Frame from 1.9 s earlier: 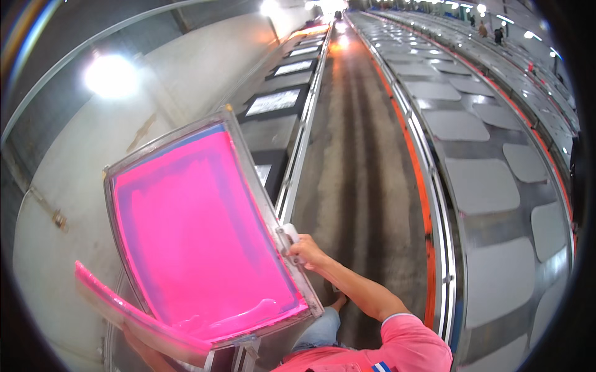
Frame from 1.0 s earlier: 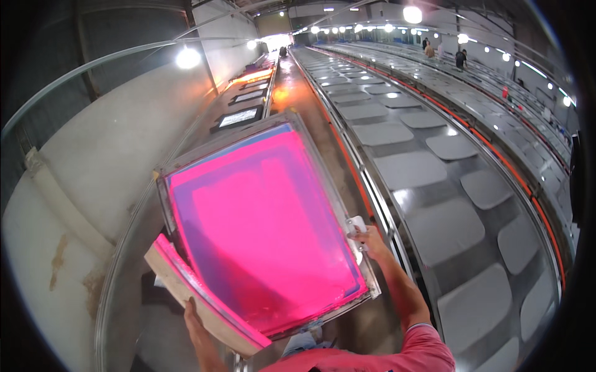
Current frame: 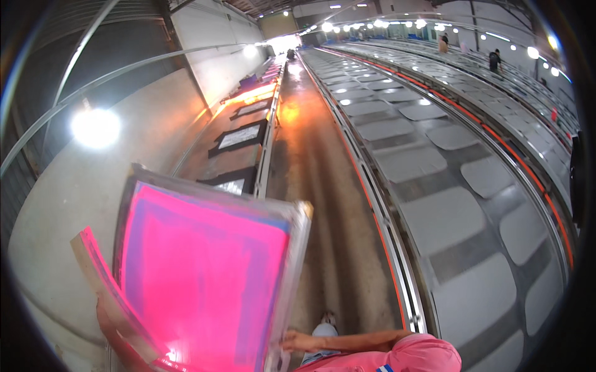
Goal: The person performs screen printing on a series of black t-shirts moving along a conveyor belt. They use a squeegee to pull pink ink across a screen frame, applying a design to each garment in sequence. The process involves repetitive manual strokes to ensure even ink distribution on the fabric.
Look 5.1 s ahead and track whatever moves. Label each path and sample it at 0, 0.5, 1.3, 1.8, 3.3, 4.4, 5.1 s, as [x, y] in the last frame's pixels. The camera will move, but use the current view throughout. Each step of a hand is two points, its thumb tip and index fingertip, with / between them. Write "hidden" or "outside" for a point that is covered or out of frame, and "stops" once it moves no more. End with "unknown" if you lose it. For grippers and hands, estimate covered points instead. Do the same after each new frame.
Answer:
metal screen frame with pink ink: [200, 279] [243, 187] hidden hidden hidden [268, 81] [267, 82]
right hand: [277, 346]/[272, 344] [289, 230]/[285, 234] [320, 146]/[323, 149] [326, 128]/[327, 132] [298, 103]/[299, 103] [286, 81]/[288, 83] [281, 84]/[283, 84]

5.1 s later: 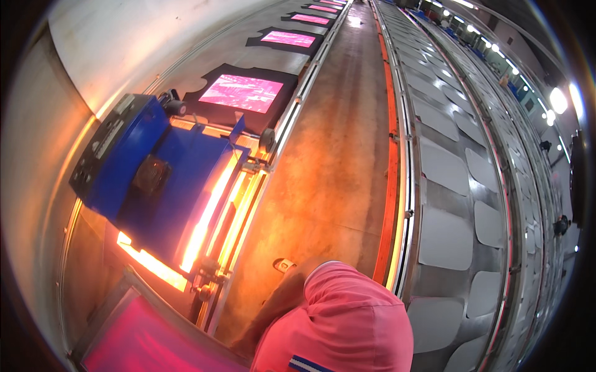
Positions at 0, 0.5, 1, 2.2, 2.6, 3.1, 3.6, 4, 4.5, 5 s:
metal screen frame with pink ink: [149, 349] [145, 341] [161, 353] [158, 333] [161, 303] [173, 293] [180, 288] [178, 293] [173, 295] [175, 304]
wooden squeegee: hidden hidden hidden outside [162, 365] [167, 352] [162, 348] [199, 323] [211, 320] [151, 298]
right hand: [219, 354]/[231, 357] [165, 306]/[169, 304] [155, 309]/[155, 300] [154, 291]/[156, 286] [162, 243]/[166, 237] [174, 232]/[176, 227] [179, 233]/[182, 228] [179, 239]/[183, 232] [177, 244]/[182, 239] [157, 263]/[156, 261]

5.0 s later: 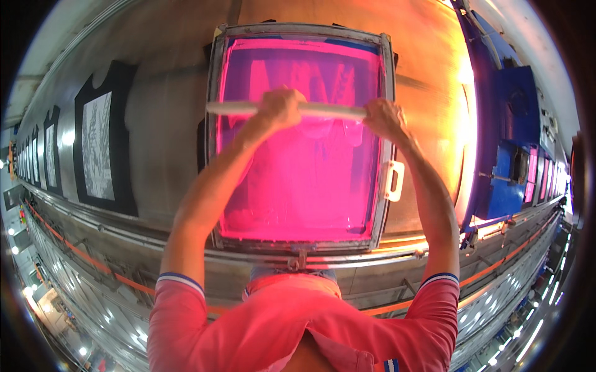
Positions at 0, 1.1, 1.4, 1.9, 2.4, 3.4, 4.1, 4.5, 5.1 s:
wooden squeegee: [293, 110] [299, 170] [292, 229] [289, 247] [297, 72] [295, 79] [290, 196] [287, 234] [287, 229]
left hand: [292, 108]/[299, 103] [234, 172]/[243, 156] [233, 228]/[241, 212] [232, 244]/[240, 233] [233, 77]/[238, 72] [226, 82]/[238, 71] [225, 202]/[236, 183] [230, 238]/[239, 223] [277, 231]/[281, 228]
right hand: [365, 116]/[365, 112] [361, 174]/[357, 169] [347, 228]/[347, 227] [344, 252]/[339, 242] [362, 79]/[358, 78] [360, 84]/[349, 77] [348, 197]/[345, 187] [340, 239]/[339, 228] [373, 210]/[379, 192]

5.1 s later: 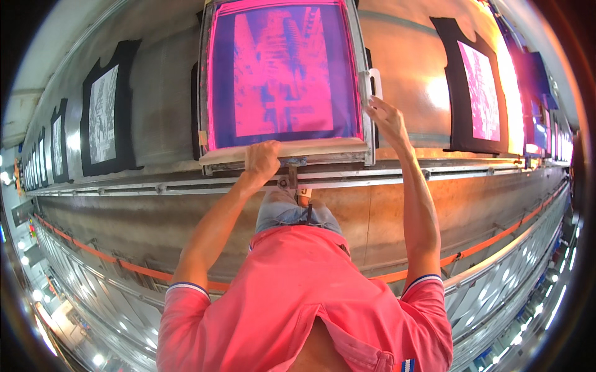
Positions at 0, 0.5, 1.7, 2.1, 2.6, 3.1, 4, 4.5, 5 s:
metal screen frame with pink ink: [282, 74] [282, 74] [281, 72] [287, 68] [285, 76] [273, 72] [146, 90] [127, 103] [122, 105]
wooden squeegee: [282, 151] [283, 135] [273, 52] outside [279, 89] [276, 163] [140, 163] [121, 168] [114, 166]
left hand: [272, 153]/[276, 151] [272, 135]/[275, 133] [264, 52]/[264, 51] outside [270, 90]/[277, 79] [272, 174]/[277, 154] [128, 169]/[133, 159] [109, 171]/[114, 164] [105, 169]/[109, 163]
right hand: [365, 108]/[370, 99] [377, 88]/[388, 83] [382, 85]/[380, 80] [383, 85]/[382, 82] [380, 70]/[379, 72] [389, 63]/[387, 70] [185, 76]/[189, 77] [151, 96]/[154, 98] [146, 99]/[150, 98]

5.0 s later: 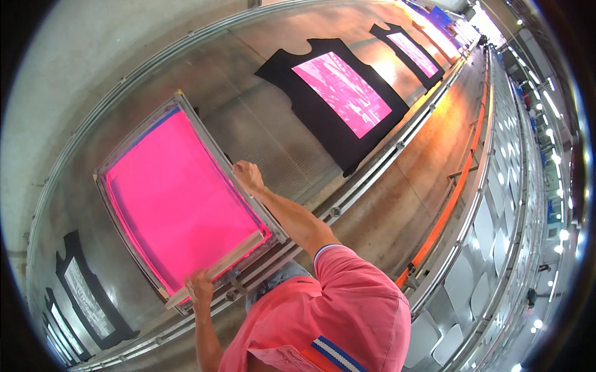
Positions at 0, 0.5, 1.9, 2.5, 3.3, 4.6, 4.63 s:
metal screen frame with pink ink: [184, 200] [182, 205] [187, 214] stops
wooden squeegee: [216, 270] [212, 274] [148, 157] [175, 206] [224, 276] [148, 157] [148, 156]
left hand: [205, 280]/[205, 271] [201, 285]/[202, 274] [121, 182]/[124, 180] [145, 232]/[147, 221] [195, 301]/[191, 287] [117, 185]/[122, 177] [117, 185]/[122, 177]
right hand: [237, 167]/[236, 169] [232, 171]/[231, 173] [180, 125]/[179, 127] [212, 177]/[206, 175] [261, 251]/[250, 246] [183, 126]/[180, 128] [183, 126]/[180, 128]

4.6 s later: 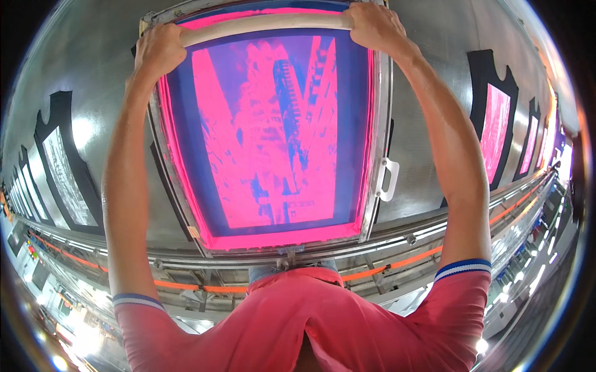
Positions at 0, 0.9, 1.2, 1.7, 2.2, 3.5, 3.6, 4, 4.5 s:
metal screen frame with pink ink: [270, 128] [270, 128] [270, 128] [270, 128] [270, 128] [281, 136] [281, 138] [279, 141] [274, 137]
wooden squeegee: [267, 23] [280, 184] [282, 232] [271, 237] [280, 200] [305, 13] [304, 17] [267, 47] [280, 221]
left hand: [173, 44]/[189, 30] [204, 197]/[214, 175] [223, 241]/[228, 225] [269, 228]/[268, 220] [267, 205]/[267, 201] outside outside/[255, 3] [258, 47]/[257, 46] [272, 227]/[277, 213]
right hand: [364, 30]/[350, 22] [350, 181]/[343, 169] [343, 228]/[339, 217] [329, 243]/[335, 214] [399, 161]/[410, 148] [400, 161]/[395, 154] [400, 161]/[395, 154] [400, 161]/[398, 152] [396, 145]/[394, 137]

